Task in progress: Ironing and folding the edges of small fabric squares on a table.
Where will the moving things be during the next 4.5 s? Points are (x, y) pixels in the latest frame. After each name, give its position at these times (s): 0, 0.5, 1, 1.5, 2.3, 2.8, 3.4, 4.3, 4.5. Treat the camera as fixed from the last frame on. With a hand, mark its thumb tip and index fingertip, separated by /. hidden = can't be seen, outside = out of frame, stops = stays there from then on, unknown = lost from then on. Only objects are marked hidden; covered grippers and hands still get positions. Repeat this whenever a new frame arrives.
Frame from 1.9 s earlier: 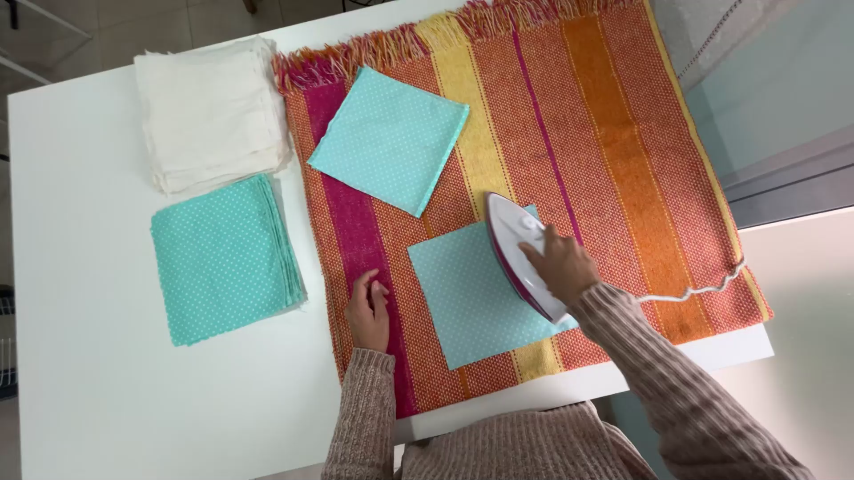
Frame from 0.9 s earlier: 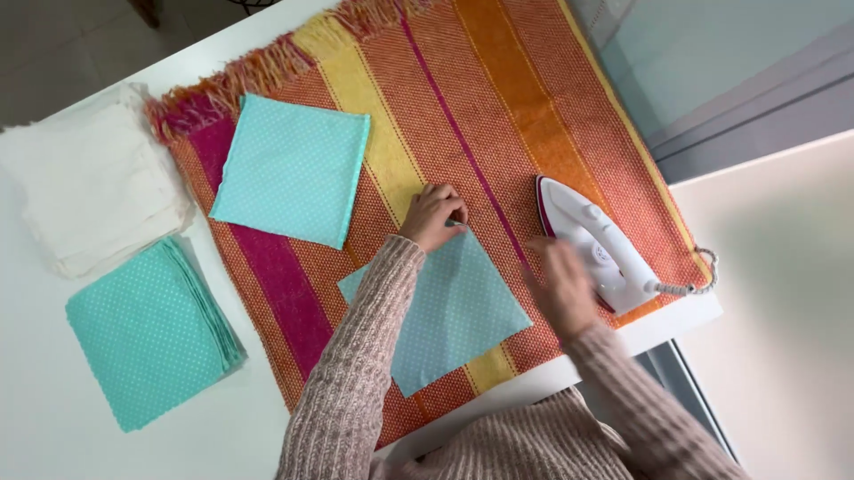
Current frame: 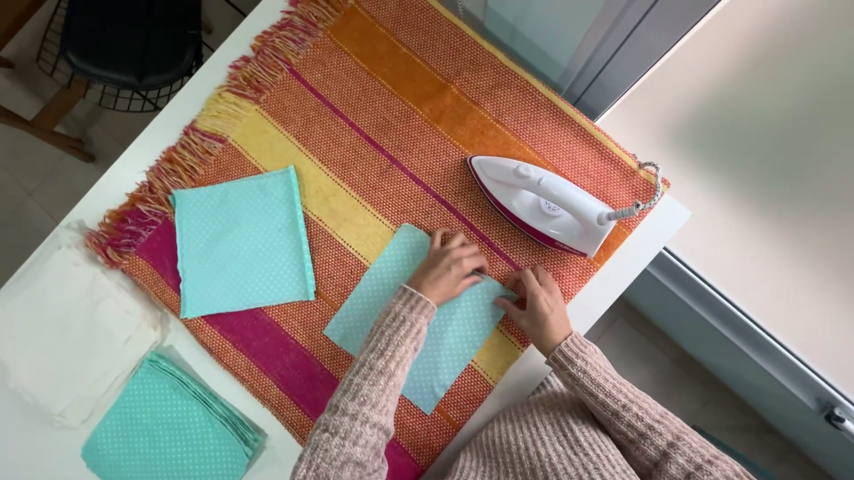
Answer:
white and magenta clothes iron: (544, 205) (544, 205) (544, 205) (544, 205) (544, 205) (578, 254) (582, 338) (523, 203) (522, 201)
left hand: (478, 277)/(484, 263) (483, 279)/(487, 280) (485, 282)/(488, 284) (483, 287)/(489, 283) (485, 296)/(496, 291) (479, 291)/(496, 291) (472, 292)/(503, 287) (361, 327)/(330, 318) (363, 327)/(347, 325)
right hand: (498, 304)/(512, 285) (508, 302)/(511, 292) (510, 304)/(511, 302) (513, 306)/(512, 303) (548, 251)/(546, 244) (566, 259)/(590, 244) (584, 346)/(603, 342) (511, 199)/(532, 180) (436, 213)/(439, 189)

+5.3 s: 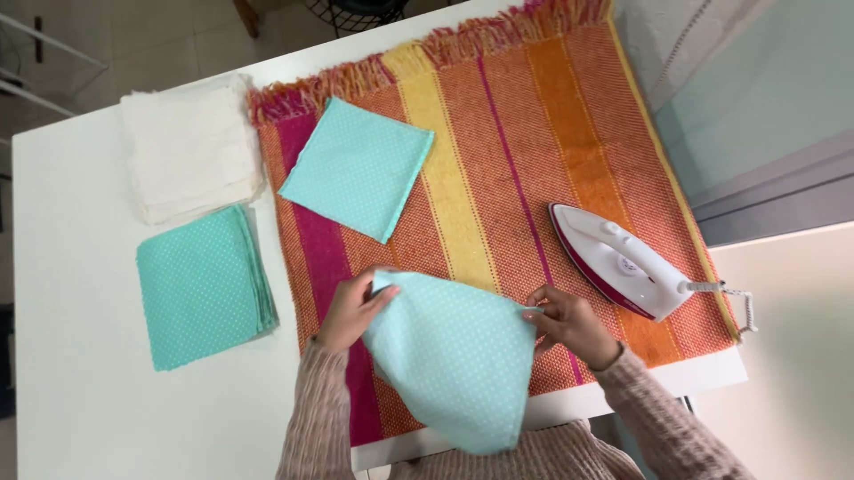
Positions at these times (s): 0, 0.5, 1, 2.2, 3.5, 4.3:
white and magenta clothes iron: (619, 260) (619, 260) (619, 260) (619, 260) (608, 314) (590, 296)
light turquoise polka-dot fabric square: (454, 353) (476, 312) (468, 305) stops
left hand: (400, 290)/(397, 275) (445, 251)/(448, 235) (536, 283)/(540, 284) (533, 288)/(546, 283) (523, 266)/(531, 265) (505, 257)/(508, 258)
right hand: (531, 316)/(529, 305) (549, 295)/(554, 289) (553, 291)/(553, 285) (577, 280)/(572, 279) (612, 327)/(632, 318) (593, 308)/(613, 299)

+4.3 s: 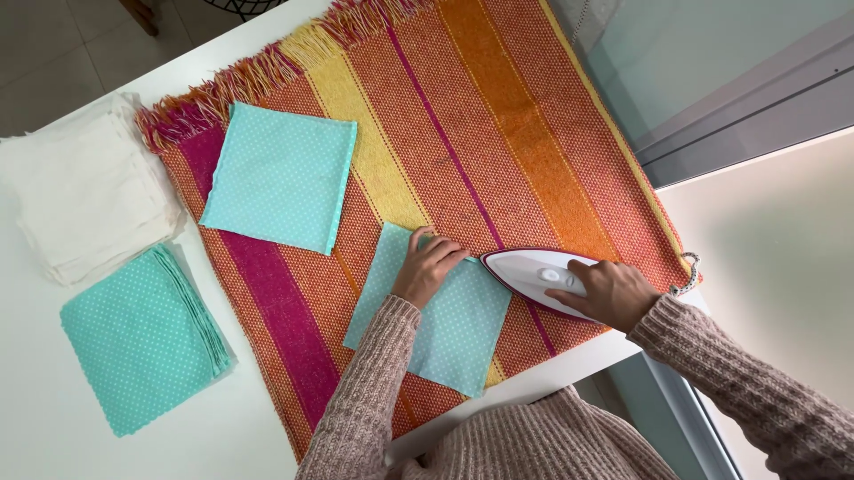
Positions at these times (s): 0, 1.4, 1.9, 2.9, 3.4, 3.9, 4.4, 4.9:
white and magenta clothes iron: (551, 281) (511, 266) (473, 254) (432, 241) (463, 252) (513, 276) (543, 290) (492, 268)
left hand: (461, 253)/(465, 253) (382, 228)/(394, 224) (382, 230)/(389, 225) (358, 248)/(350, 219) (361, 253)/(350, 220) (396, 253)/(399, 227) stops
right hand: (556, 293)/(575, 278) (512, 274)/(533, 259) (470, 261)/(496, 246) (421, 244)/(451, 227) (456, 258)/(482, 237) (511, 282)/(536, 266) (540, 295)/(564, 283) (487, 274)/(514, 256)

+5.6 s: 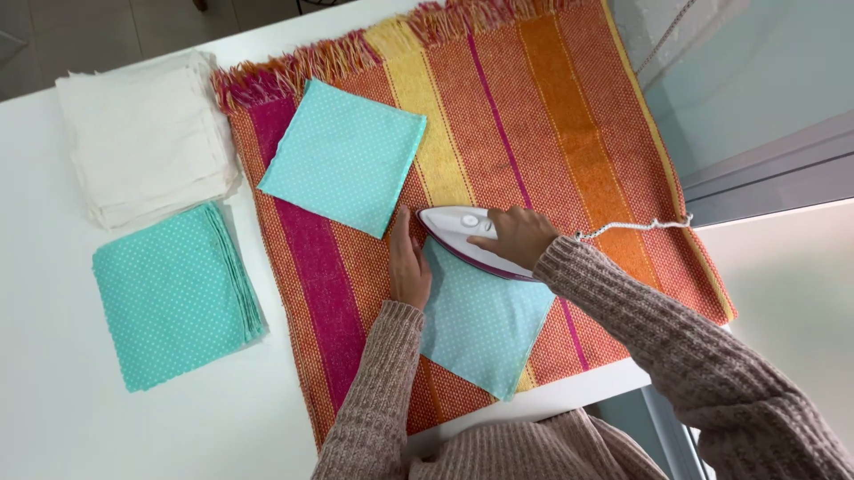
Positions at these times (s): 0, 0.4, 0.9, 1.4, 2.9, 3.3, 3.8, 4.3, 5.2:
white and magenta clothes iron: (480, 241) (474, 235) (492, 249) (560, 297) (651, 302) stops
light turquoise polka-dot fabric square: (480, 316) (480, 316) (480, 316) (480, 316) (482, 324) (504, 320) (464, 294) (462, 290) (456, 293)
left hand: (413, 239)/(405, 208) (408, 242)/(404, 209) (421, 246)/(422, 211) (433, 242)/(435, 209) (476, 266)/(482, 253) (460, 330)/(460, 315) (410, 276)/(389, 266) (427, 357)/(411, 348) (535, 328)/(536, 324)
right hand: (472, 241)/(494, 222) (465, 232)/(490, 216) (484, 247)/(511, 232) (557, 302)/(581, 288) (539, 294)/(540, 284) (581, 285)/(571, 270) (493, 251)/(503, 213) (544, 327)/(554, 297) (551, 322)/(551, 318)

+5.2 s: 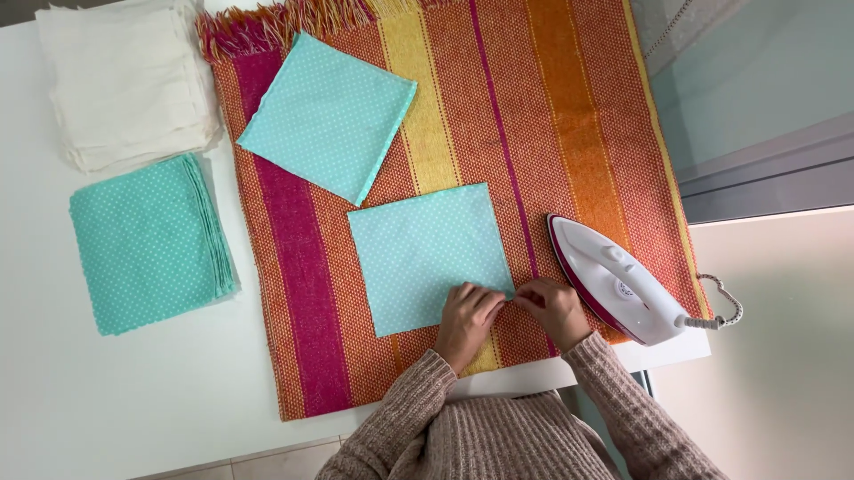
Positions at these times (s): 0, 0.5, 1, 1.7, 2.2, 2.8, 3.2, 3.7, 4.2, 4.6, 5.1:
white and magenta clothes iron: (617, 281) (617, 281) (617, 281) (595, 325) (595, 319) (581, 316) (568, 316) (544, 317) (541, 316) (537, 316) (508, 320)
left hand: (501, 302)/(503, 297) (497, 305)/(505, 302) (495, 304)/(508, 305) (487, 311)/(500, 307) (490, 312)/(501, 309) (476, 311)/(475, 305) (462, 315)/(450, 315) (456, 317)/(446, 318) (423, 321)/(416, 320) (396, 327)/(389, 327) (396, 326)/(388, 326)
right hand: (518, 296)/(519, 293) (517, 300)/(519, 296) (528, 294)/(531, 282) (583, 335)/(594, 315) (584, 333)/(595, 312) (568, 330)/(584, 313) (558, 333)/(576, 314) (532, 335)/(547, 314) (528, 334)/(543, 313) (525, 334)/(540, 313) (494, 338)/(511, 317)

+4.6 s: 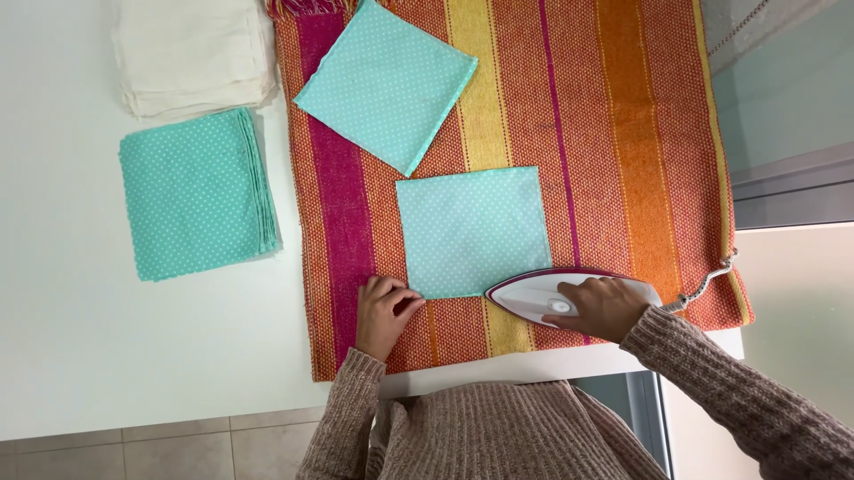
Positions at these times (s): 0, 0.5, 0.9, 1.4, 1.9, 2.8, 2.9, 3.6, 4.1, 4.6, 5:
white and magenta clothes iron: (567, 301) (539, 301) (510, 299) (484, 296) (478, 292) (475, 293) (475, 293) (483, 294) (514, 299) stops
left hand: (422, 299)/(415, 298) (420, 298)/(413, 297) (418, 295)/(411, 296) (393, 290)/(386, 282) (362, 287)/(367, 276) (363, 287)/(366, 278) (362, 287)/(367, 278) (362, 291)/(354, 272) (439, 335)/(420, 301) (447, 337)/(434, 301) (445, 336)/(434, 300)
right hand: (553, 318)/(569, 298) (522, 318)/(540, 300) (490, 317)/(509, 295) (461, 309)/(484, 288) (455, 307)/(475, 284) (454, 305)/(474, 284) (453, 307)/(473, 284) (460, 307)/(480, 285) (493, 309)/(512, 287) stops

